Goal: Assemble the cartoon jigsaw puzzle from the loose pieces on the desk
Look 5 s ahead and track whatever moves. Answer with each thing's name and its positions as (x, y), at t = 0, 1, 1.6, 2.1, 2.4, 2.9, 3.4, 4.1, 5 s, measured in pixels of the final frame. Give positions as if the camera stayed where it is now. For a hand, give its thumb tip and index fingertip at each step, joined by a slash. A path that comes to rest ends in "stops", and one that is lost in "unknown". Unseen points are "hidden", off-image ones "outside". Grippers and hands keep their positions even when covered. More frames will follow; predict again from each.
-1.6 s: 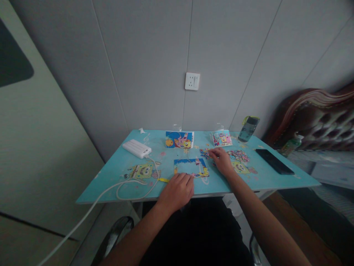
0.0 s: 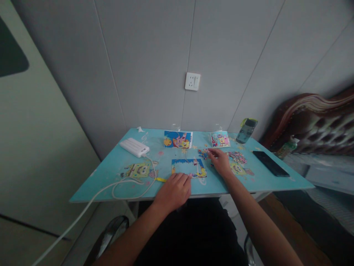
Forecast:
small jigsaw puzzle piece: hidden hidden hidden hidden hidden (204, 153) (205, 153) (216, 149) (205, 153)
right hand: (209, 152)/(207, 150) (206, 154)/(205, 152) (206, 154)/(205, 152) (205, 156)/(204, 153) (206, 156)/(204, 152) (205, 156)/(204, 153) (205, 156)/(204, 152) (216, 150)/(215, 147) (207, 154)/(205, 152)

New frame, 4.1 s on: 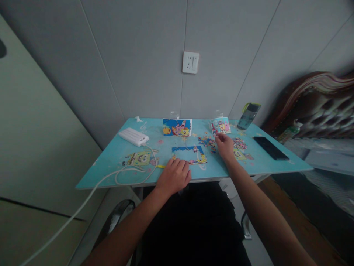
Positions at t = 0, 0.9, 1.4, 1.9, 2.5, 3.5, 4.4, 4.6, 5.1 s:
small jigsaw puzzle piece: (216, 136) (205, 140) (199, 148) (200, 148) (200, 145) (211, 140) hidden hidden hidden
right hand: (216, 137)/(215, 134) (207, 141)/(205, 140) (201, 148)/(198, 147) (201, 148)/(198, 146) (201, 146)/(197, 143) (213, 140)/(211, 139) (211, 156)/(208, 158) (210, 154)/(205, 154) (220, 145)/(216, 144)

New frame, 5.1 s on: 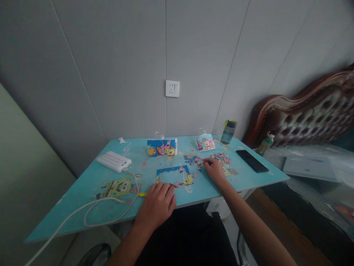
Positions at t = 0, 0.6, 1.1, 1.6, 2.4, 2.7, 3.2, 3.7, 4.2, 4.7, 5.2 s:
left hand: (174, 196)/(176, 188) (172, 195)/(176, 188) (171, 194)/(174, 189) (172, 192)/(175, 189) (171, 193)/(176, 188) (171, 193)/(176, 189) (170, 193)/(176, 189) (171, 192)/(176, 184) (170, 192)/(173, 184) (168, 193)/(171, 185) (168, 192)/(165, 201)
right hand: (206, 163)/(202, 161) (194, 158)/(197, 160) (196, 160)/(197, 159) (196, 158)/(196, 160) (195, 161)/(192, 160) (195, 160)/(196, 164) (195, 163)/(194, 163) (196, 156)/(198, 161) (193, 158)/(193, 155) (194, 158)/(195, 154) unknown

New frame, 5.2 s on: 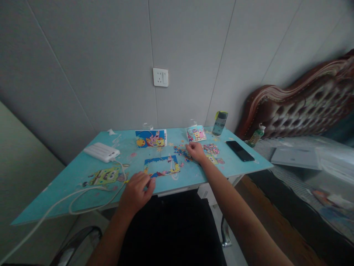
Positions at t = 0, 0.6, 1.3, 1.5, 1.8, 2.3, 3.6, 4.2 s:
left hand: (153, 180)/(150, 188) (147, 174)/(136, 189) (145, 173)/(134, 188) (144, 173)/(134, 188) (143, 171)/(136, 186) (144, 173)/(136, 188) (150, 177)/(145, 188) (151, 177)/(146, 188)

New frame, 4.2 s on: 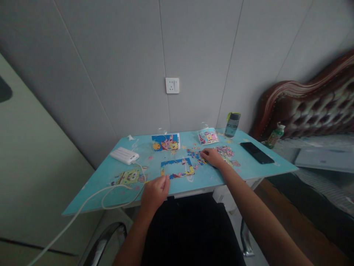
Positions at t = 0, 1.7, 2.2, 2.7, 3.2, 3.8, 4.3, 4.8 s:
small jigsaw puzzle piece: hidden hidden hidden (195, 147) (189, 156) (190, 156) (183, 163) (183, 163)
left hand: (167, 179)/(164, 189) (168, 179)/(164, 189) (168, 178)/(165, 188) (168, 179)/(166, 189) (168, 178)/(166, 188) (169, 176)/(167, 186) (176, 163)/(178, 163) (178, 165)/(183, 162)
right hand: (200, 155)/(201, 153) (201, 155)/(201, 153) (196, 148)/(197, 145) (194, 146)/(195, 144) (189, 157)/(189, 155) (191, 158)/(189, 154) (186, 164)/(184, 160) (185, 165)/(185, 161)

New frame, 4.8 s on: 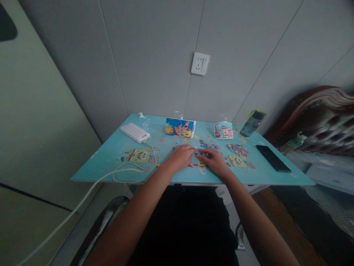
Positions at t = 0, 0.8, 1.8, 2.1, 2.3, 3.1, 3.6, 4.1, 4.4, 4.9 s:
right hand: (199, 156)/(198, 152) (198, 156)/(198, 157) (205, 152)/(202, 151) (207, 150)/(204, 150) (208, 149)/(206, 149) (231, 143)/(228, 141) (226, 145)/(224, 143) (215, 150)/(215, 148) (226, 149)/(223, 149) (220, 158)/(220, 158)

